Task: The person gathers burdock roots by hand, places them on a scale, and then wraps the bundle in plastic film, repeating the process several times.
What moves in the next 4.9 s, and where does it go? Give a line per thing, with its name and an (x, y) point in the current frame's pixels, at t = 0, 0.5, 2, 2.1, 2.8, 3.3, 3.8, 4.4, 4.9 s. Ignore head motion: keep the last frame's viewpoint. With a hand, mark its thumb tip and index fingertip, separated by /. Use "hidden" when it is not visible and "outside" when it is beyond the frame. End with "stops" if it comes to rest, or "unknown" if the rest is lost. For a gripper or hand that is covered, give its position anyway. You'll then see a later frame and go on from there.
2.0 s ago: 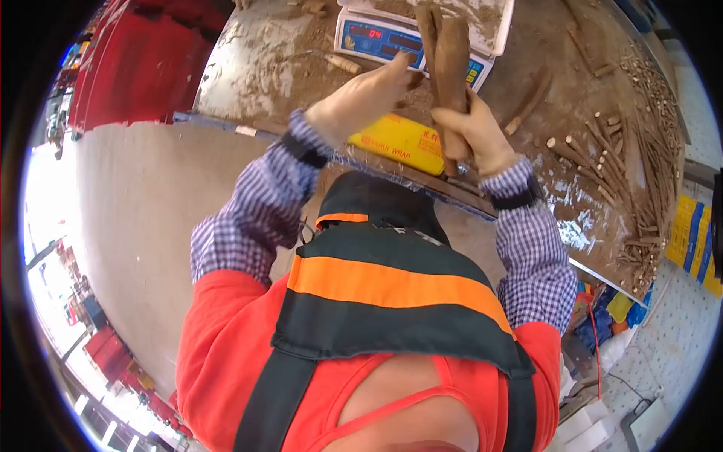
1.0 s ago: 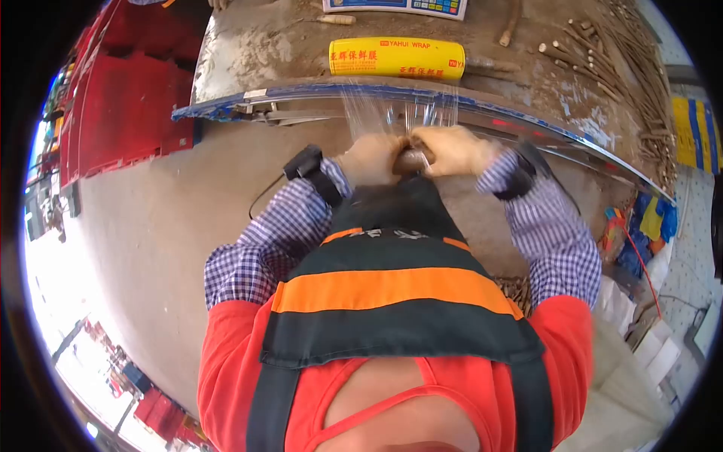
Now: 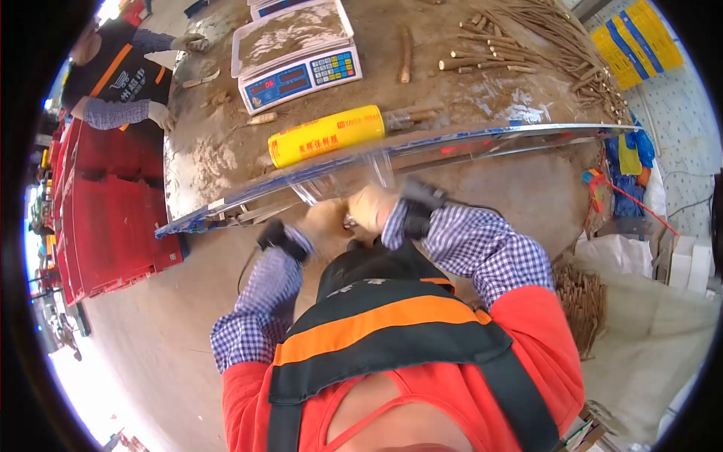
bundle of burdock roots: (350, 220) (340, 203) (221, 107) (221, 107) hidden hidden hidden hidden hidden
bundle of burdock roots: hidden hidden hidden hidden (526, 50) (520, 65) (492, 61) (287, 25) (285, 39)
left hand: (351, 228)/(349, 207) (350, 225)/(356, 196) (341, 89)/(337, 83) (401, 67)/(391, 55) (513, 50)/(511, 43) (511, 62)/(508, 56) (482, 68)/(479, 70) (295, 35)/(276, 38) (231, 36)/(225, 44)
right hand: (364, 225)/(361, 213) (349, 203)/(348, 197) (476, 66)/(474, 55) (471, 57)/(469, 55) (529, 54)/(540, 66) (523, 67)/(525, 73) (492, 63)/(494, 69) (302, 25)/(313, 18) (339, 16)/(344, 11)

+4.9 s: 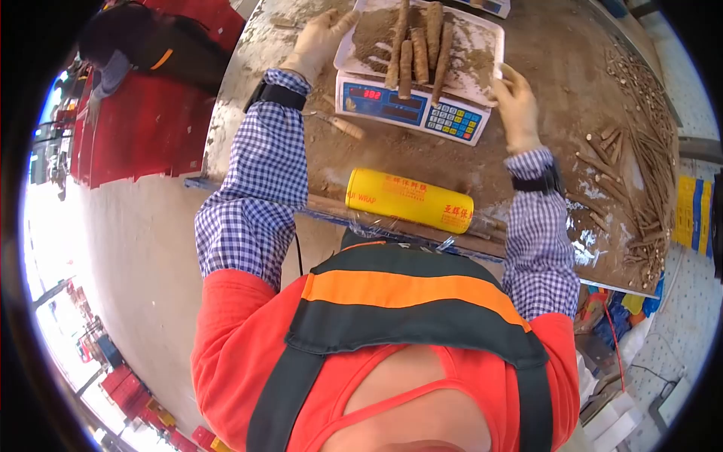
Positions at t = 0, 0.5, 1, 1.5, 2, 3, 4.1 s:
long burdock root: hidden (582, 208) (493, 55) (464, 61) hidden hidden hidden
short burdock root: hidden hidden hidden hidden hidden (590, 176) (488, 130)
left hand: (356, 19)/(342, 18) (320, 97)/(330, 76) (363, 112)/(361, 100) (336, 124)/(329, 102) (373, 74)/(368, 57) (392, 53)/(387, 48) (454, 153)/(454, 138)
right hand: (498, 81)/(505, 70) (573, 194)/(579, 201) (495, 102)/(509, 86) (519, 122)/(520, 110) (560, 158)/(557, 157) (596, 171)/(589, 170) (464, 132)/(456, 124)

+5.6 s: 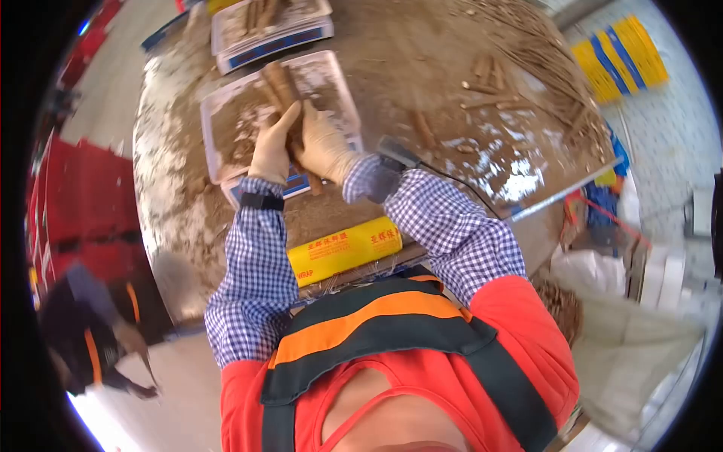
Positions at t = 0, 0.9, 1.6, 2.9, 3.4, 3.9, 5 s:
bundle of burdock roots: (291, 119) (383, 228) (407, 222) (345, 319) (357, 329) (357, 321) (357, 307)
left hand: (289, 104)/(301, 103) (365, 217)/(382, 213) (398, 256)/(373, 227) (331, 359)/(333, 346) (362, 357)/(352, 337) (358, 345)/(349, 333) (343, 315)/(349, 294)
right hand: (293, 141)/(308, 104) (382, 261)/(374, 236) (409, 268)/(394, 249) (360, 314)/(346, 298) (368, 342)/(346, 324) (365, 340)/(356, 318) (362, 315)/(355, 308)

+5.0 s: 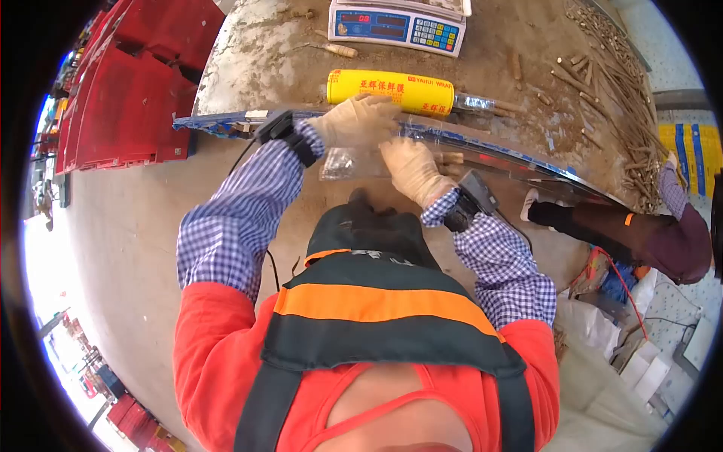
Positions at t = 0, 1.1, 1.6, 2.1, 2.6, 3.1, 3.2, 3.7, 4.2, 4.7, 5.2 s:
bundle of burdock roots: (390, 162) (227, 108) hidden hidden hidden (224, 101) stops
bundle of burdock roots: hidden hidden hidden (585, 79) (573, 88) outside outside outside stops
burdock root piece: hidden hidden hidden hidden hidden (582, 73) (582, 73) (582, 73) (582, 73) (570, 45) outside
left hand: (377, 147)/(395, 130) (221, 109)/(231, 94) (490, 64)/(489, 51) (573, 77)/(577, 68) (566, 88)/(567, 78) outside outside outside (240, 75)/(245, 78) (295, 47)/(292, 48) outside
right hand: (393, 164)/(391, 151) (428, 119)/(438, 102) (571, 138)/(571, 135) (604, 115)/(605, 108) (586, 78)/(587, 84) (485, 7)/(479, 8) outside (495, 11)/(494, 14) (580, 83)/(587, 93) (550, 45)/(556, 52) outside

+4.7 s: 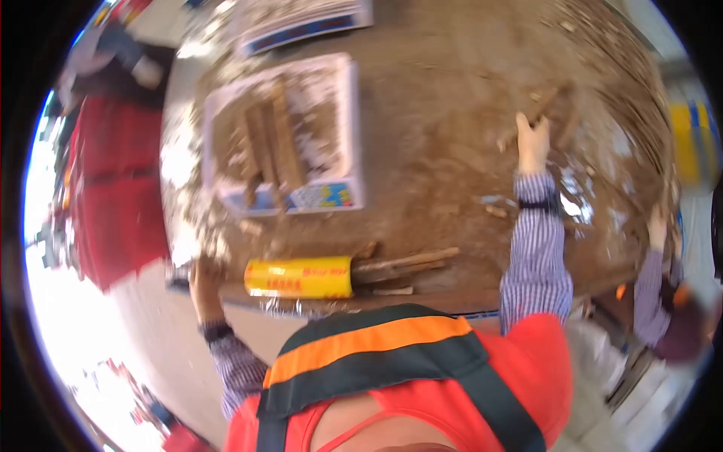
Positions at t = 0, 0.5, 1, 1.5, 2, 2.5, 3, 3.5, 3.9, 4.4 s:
bundle of burdock roots: (271, 145) (271, 145) (271, 145) (265, 138) (245, 244) (249, 312) (330, 350) (390, 350) (426, 354) (390, 356)
burdock root piece: (542, 106) (293, 134) (293, 134) hidden hidden hidden hidden hidden hidden hidden
left hand: (207, 264)/(208, 255) (191, 221)/(202, 209) (202, 165)/(211, 153) (244, 135)/(242, 112) (225, 251)/(235, 203) (237, 324)/(245, 275) (335, 360)/(340, 321) (316, 348)/(311, 322) (270, 289)/(260, 285) (295, 337)/(303, 333)
right hand: (508, 114)/(522, 111) (299, 122)/(328, 98) (312, 128)/(340, 107) (268, 137)/(290, 136) (244, 254)/(258, 214) (254, 326)/(261, 287) (325, 379)/(332, 335) (385, 359)/(373, 340) (423, 360)/(411, 336) (383, 370)/(388, 329)

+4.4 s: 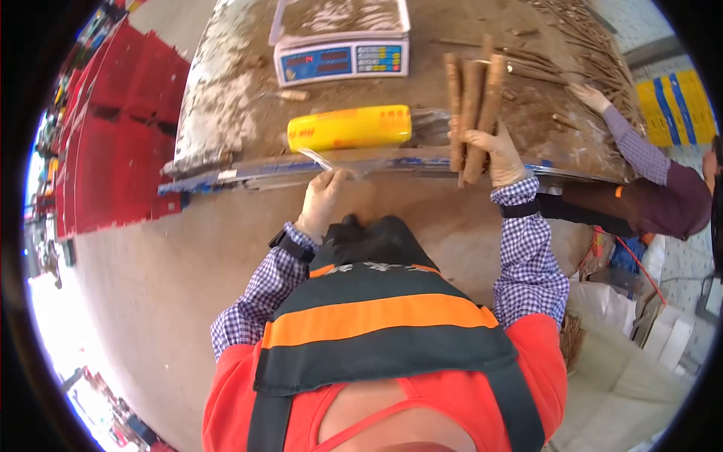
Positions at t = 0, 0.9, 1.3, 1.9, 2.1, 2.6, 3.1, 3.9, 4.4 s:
bundle of burdock roots: (474, 115) (329, 202) (328, 215) (326, 219) (336, 213) (324, 221) (327, 219) (386, 203) (203, 138)
left hand: (340, 174)/(348, 174) (325, 219)/(327, 204) (337, 231)/(332, 192) (327, 236)/(331, 205) (342, 230)/(347, 199) (332, 236)/(336, 200) (337, 186)/(342, 159) (388, 210)/(394, 154) (196, 139)/(198, 123)
right hand: (472, 127)/(462, 107) (338, 213)/(336, 164) (346, 225)/(350, 196) (351, 218)/(348, 196) (354, 230)/(359, 196) (345, 223)/(346, 197) (352, 215)/(345, 188) (403, 212)/(404, 184) (395, 178)/(400, 155)

